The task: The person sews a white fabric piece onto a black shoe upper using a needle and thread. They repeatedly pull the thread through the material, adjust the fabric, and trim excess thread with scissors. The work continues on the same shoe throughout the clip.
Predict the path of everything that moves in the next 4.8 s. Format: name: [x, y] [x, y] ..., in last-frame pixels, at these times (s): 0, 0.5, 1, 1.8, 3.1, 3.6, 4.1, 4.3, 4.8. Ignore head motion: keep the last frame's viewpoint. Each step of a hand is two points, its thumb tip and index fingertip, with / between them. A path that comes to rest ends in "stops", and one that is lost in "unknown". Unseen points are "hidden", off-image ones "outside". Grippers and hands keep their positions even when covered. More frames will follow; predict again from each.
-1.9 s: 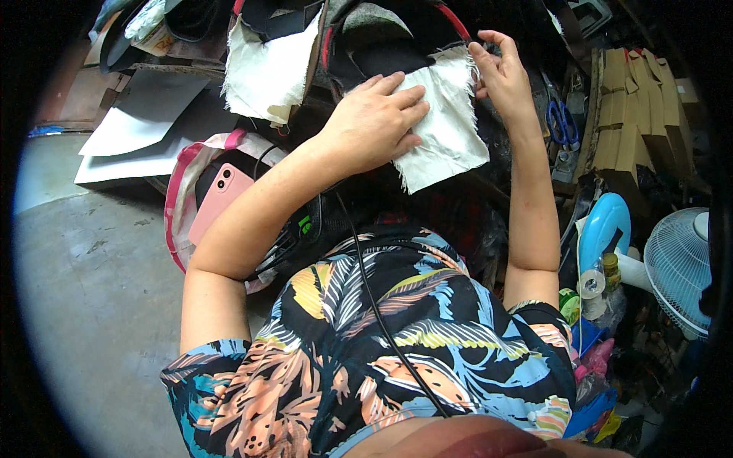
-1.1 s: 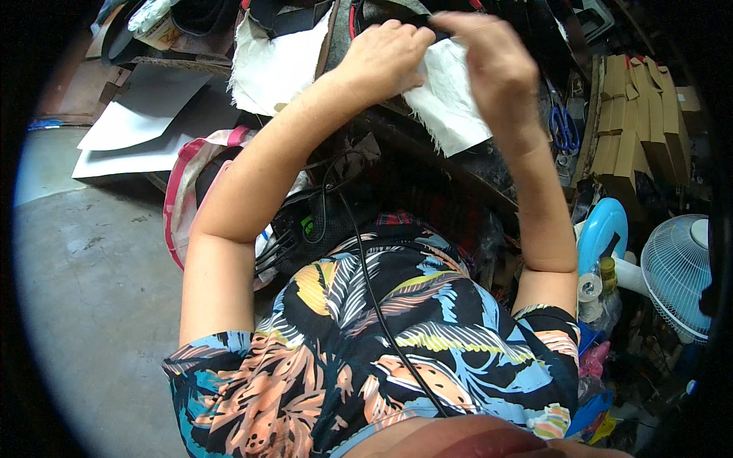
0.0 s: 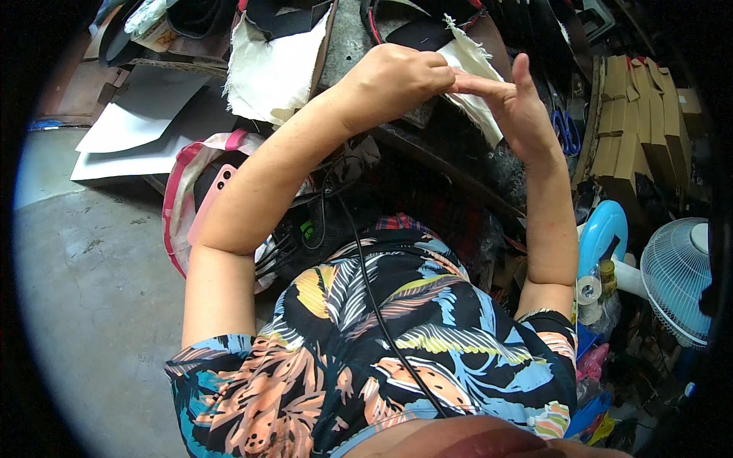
black shoe upper with red trim and white fabric lining: [449, 52] [441, 57] [439, 60] [433, 68] [450, 64] [459, 68] [457, 63] [452, 59] [444, 74]
left hand: [444, 86]/[442, 76] [405, 67]/[412, 49] [398, 73]/[393, 67] [400, 81]/[407, 78] [415, 87]/[429, 79] [415, 87]/[429, 79] [414, 81]/[435, 50] [411, 84]/[433, 47] [413, 85]/[431, 73]
right hand: [523, 58]/[449, 74] [444, 114]/[432, 93] [425, 99]/[434, 87] [448, 75]/[441, 60] [505, 105]/[508, 100] [539, 100]/[543, 106] [448, 117]/[448, 94] [442, 94]/[443, 84] [459, 77]/[450, 64]

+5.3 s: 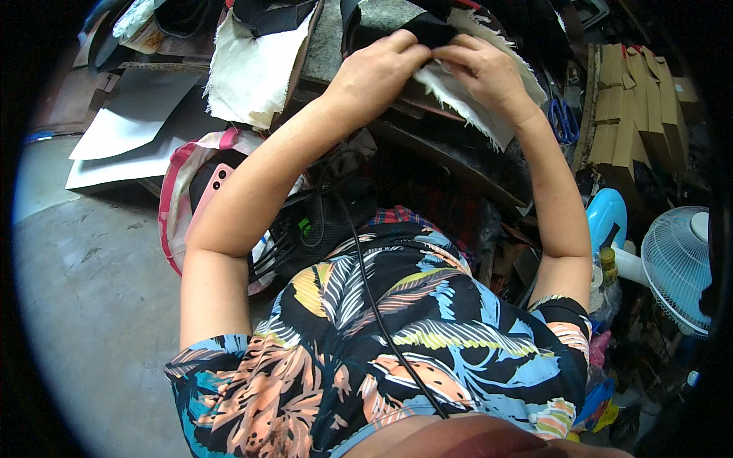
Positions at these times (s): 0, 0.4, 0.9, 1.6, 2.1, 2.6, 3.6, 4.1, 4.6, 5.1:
left hand: [405, 72]/[415, 61] [404, 85]/[409, 80] [394, 99]/[413, 95] [395, 75]/[390, 59] [399, 70]/[386, 62] [400, 61]/[395, 55] [398, 65]/[399, 55] [392, 97]/[390, 77] [384, 116]/[392, 104] [382, 119]/[397, 107]
right hand: [446, 66]/[435, 53] [440, 76]/[430, 62] [444, 92]/[434, 58] [411, 110]/[417, 88] [414, 110]/[415, 92] [415, 112]/[409, 92] [406, 127]/[402, 96] [406, 137]/[401, 101] [440, 101]/[429, 83] [445, 99]/[430, 82]

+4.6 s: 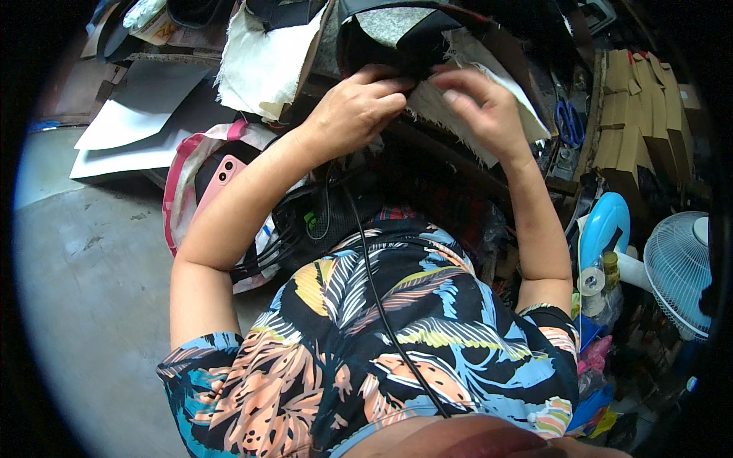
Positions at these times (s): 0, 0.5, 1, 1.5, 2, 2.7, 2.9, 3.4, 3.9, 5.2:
black shoe upper with red trim and white fabric lining: [435, 63] [444, 65] [453, 67] [455, 48] [455, 48] [455, 48] [455, 48] [455, 48] [469, 57] [452, 78]
left hand: [390, 111]/[398, 99] [388, 114]/[403, 103] [398, 116]/[410, 106] outside outside outside outside outside [433, 37]/[441, 35] [408, 73]/[413, 62]
right hand: [446, 98]/[435, 80] [451, 97]/[436, 80] [538, 40]/[513, 18] outside outside outside outside outside outside [410, 129]/[416, 97]

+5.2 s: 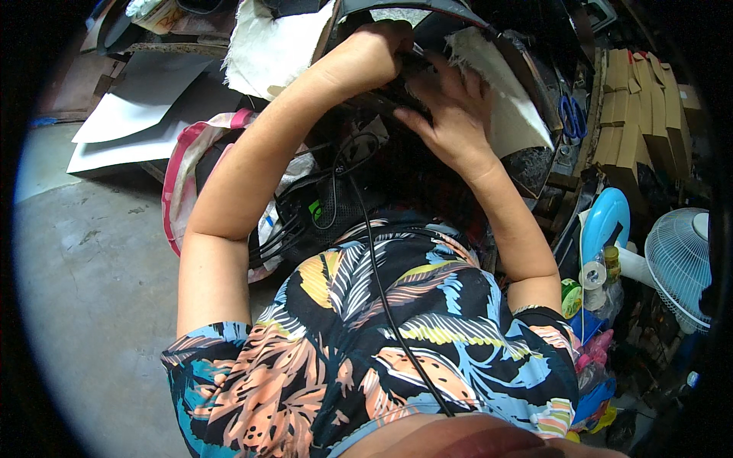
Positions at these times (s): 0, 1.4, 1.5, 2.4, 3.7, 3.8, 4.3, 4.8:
black shoe upper with red trim and white fabric lining: [447, 60] [455, 63] [456, 59] [429, 71] [426, 76] [425, 76] [422, 76] [430, 71]
left hand: [400, 54]/[406, 43] [408, 54]/[415, 48] [409, 53]/[416, 47] [435, 49]/[435, 13] [444, 43]/[435, 29] [446, 40]/[440, 27] [437, 36]/[439, 26] [443, 36]/[435, 23]
right hand: [401, 111]/[409, 79] [483, 58]/[487, 20] [492, 46]/[492, 5] [459, 35]/[471, 4] [471, 36]/[468, 8] [471, 37]/[469, 8] [440, 68]/[450, 40] [479, 37]/[488, 42]

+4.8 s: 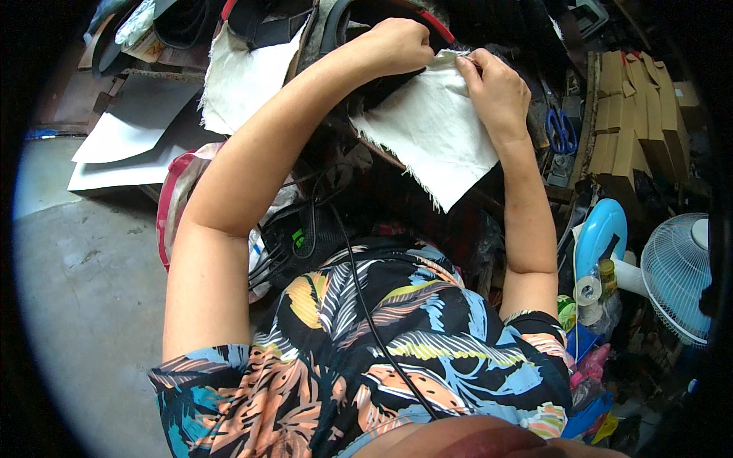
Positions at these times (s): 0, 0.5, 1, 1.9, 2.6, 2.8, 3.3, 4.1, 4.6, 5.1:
left hand: [425, 61]/[417, 47] [441, 69]/[421, 49] [442, 70]/[425, 46] [427, 58]/[420, 51] [429, 56]/[424, 47] [429, 59]/[425, 50] [429, 53]/[421, 48] [439, 63]/[422, 46] [435, 62]/[433, 49] [439, 60]/[438, 43]
right hand: [460, 60]/[469, 63] [456, 95]/[479, 103] [468, 78]/[477, 61] [451, 66]/[455, 63] [451, 65]/[455, 63] [451, 65]/[455, 63] [449, 57]/[457, 56] [453, 59]/[472, 44] [481, 110]/[487, 90] [442, 102]/[450, 66]

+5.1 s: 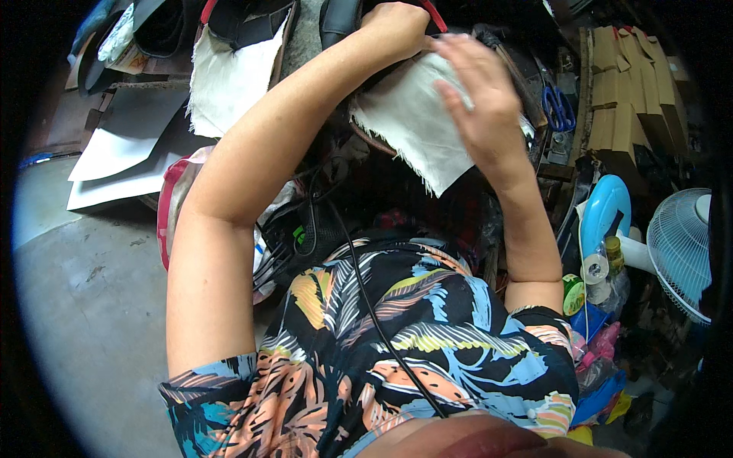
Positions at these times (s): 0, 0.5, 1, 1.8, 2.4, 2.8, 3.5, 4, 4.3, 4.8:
left hand: [430, 44]/[428, 28] [413, 49]/[406, 41] [400, 78]/[415, 34] [429, 50]/[415, 33] [426, 62]/[414, 32] [426, 40]/[422, 31] [411, 30]/[417, 24] [411, 28]/[415, 19] [427, 38]/[417, 27] [427, 40]/[417, 30]
right hand: [436, 86]/[441, 49] [418, 138]/[430, 88] [415, 96]/[420, 63] [465, 85]/[463, 70] [439, 53]/[464, 52] [443, 52]/[456, 52] [445, 51]/[455, 43] [445, 47]/[453, 41] [443, 45]/[450, 41] [449, 63]/[453, 56]

